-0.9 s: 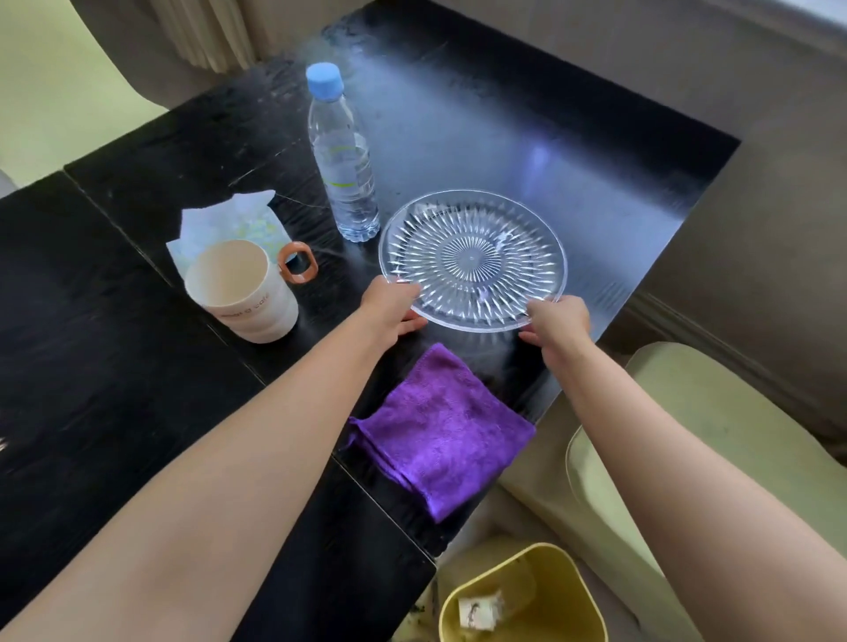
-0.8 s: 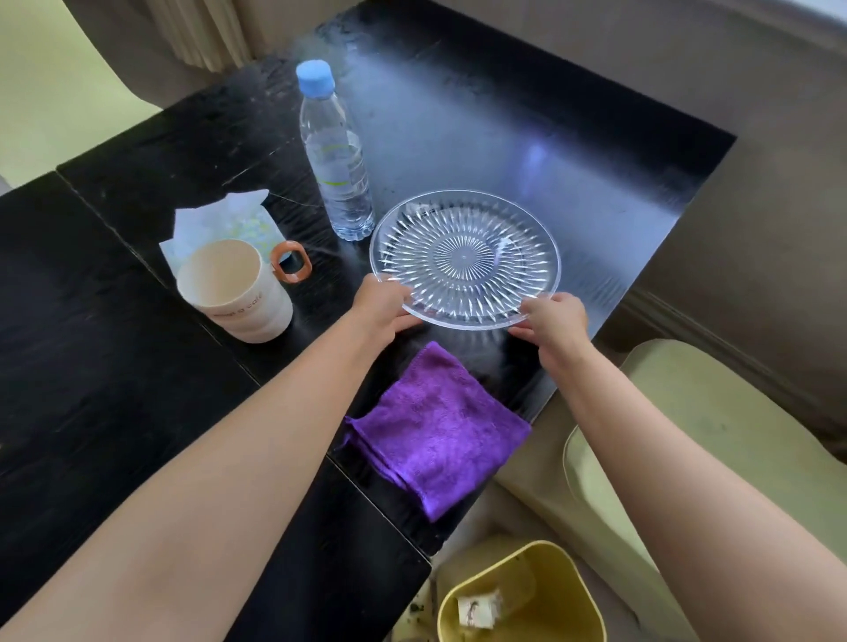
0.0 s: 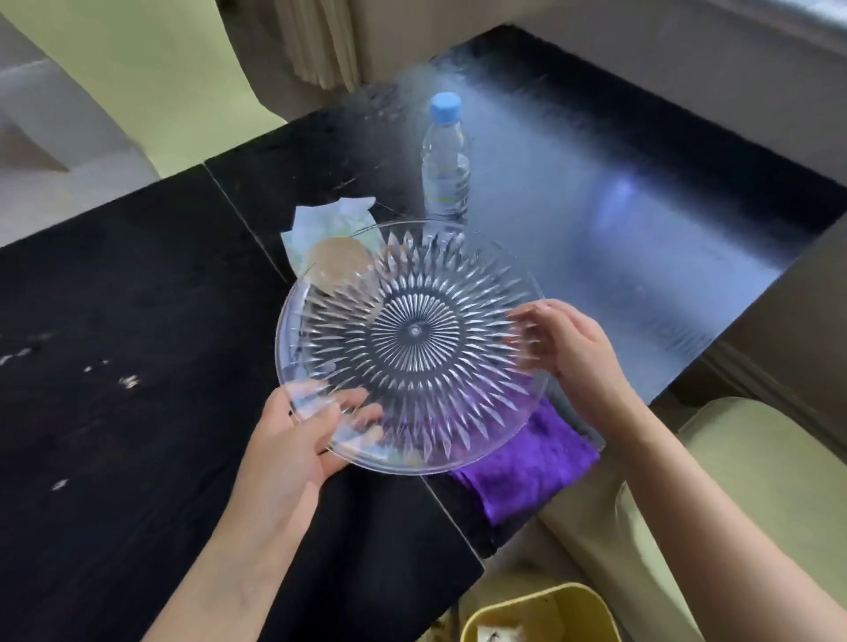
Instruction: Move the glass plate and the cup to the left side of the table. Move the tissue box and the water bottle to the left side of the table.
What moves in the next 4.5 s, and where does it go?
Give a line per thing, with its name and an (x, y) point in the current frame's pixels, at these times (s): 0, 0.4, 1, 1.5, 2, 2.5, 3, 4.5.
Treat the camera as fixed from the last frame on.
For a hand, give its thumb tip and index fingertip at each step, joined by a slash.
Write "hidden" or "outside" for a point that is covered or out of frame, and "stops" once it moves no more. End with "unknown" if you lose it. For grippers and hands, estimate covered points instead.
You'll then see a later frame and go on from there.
clear patterned glass plate: (414, 342) (260, 378) (152, 411) (23, 500) outside outside outside outside
cream cup with brown handle: (343, 278) (343, 278) (312, 283) (130, 335) outside outside outside outside
left hand: (335, 405)/(339, 375) (187, 464)/(181, 445) (82, 512)/(68, 485) outside outside outside outside (8, 349)/(71, 293)
right hand: (531, 310)/(508, 318) (416, 282)/(417, 280) (358, 284)/(361, 292) (198, 337)/(198, 350) outside outside outside (239, 280)/(313, 279)

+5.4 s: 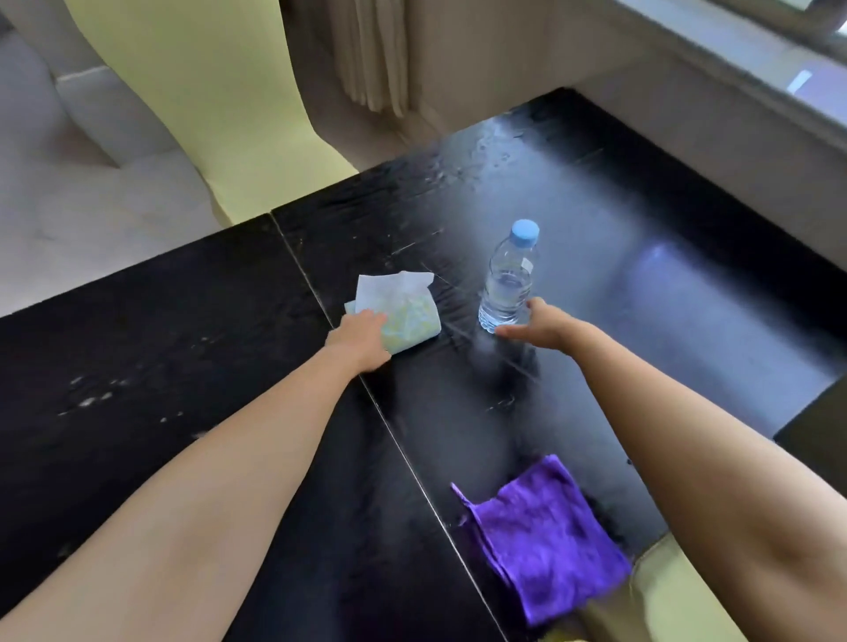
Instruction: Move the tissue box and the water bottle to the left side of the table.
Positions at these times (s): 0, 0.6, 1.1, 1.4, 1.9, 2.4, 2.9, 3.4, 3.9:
soft pack of tissues: (394, 315) (392, 319) (266, 325) (101, 388) outside outside outside (128, 460) (201, 489)
water bottle with blue cap: (508, 279) (493, 284) (380, 293) (223, 357) outside outside outside outside outside
left hand: (389, 356)/(385, 319) (364, 342)/(372, 344) (219, 369)/(220, 366) (1, 472)/(3, 465) outside outside outside outside (85, 599)/(71, 576)
right hand: (504, 331)/(520, 309) (481, 316)/(498, 293) (370, 336)/(385, 303) (218, 407)/(230, 366) outside outside outside (42, 532)/(32, 512) (162, 526)/(156, 556)

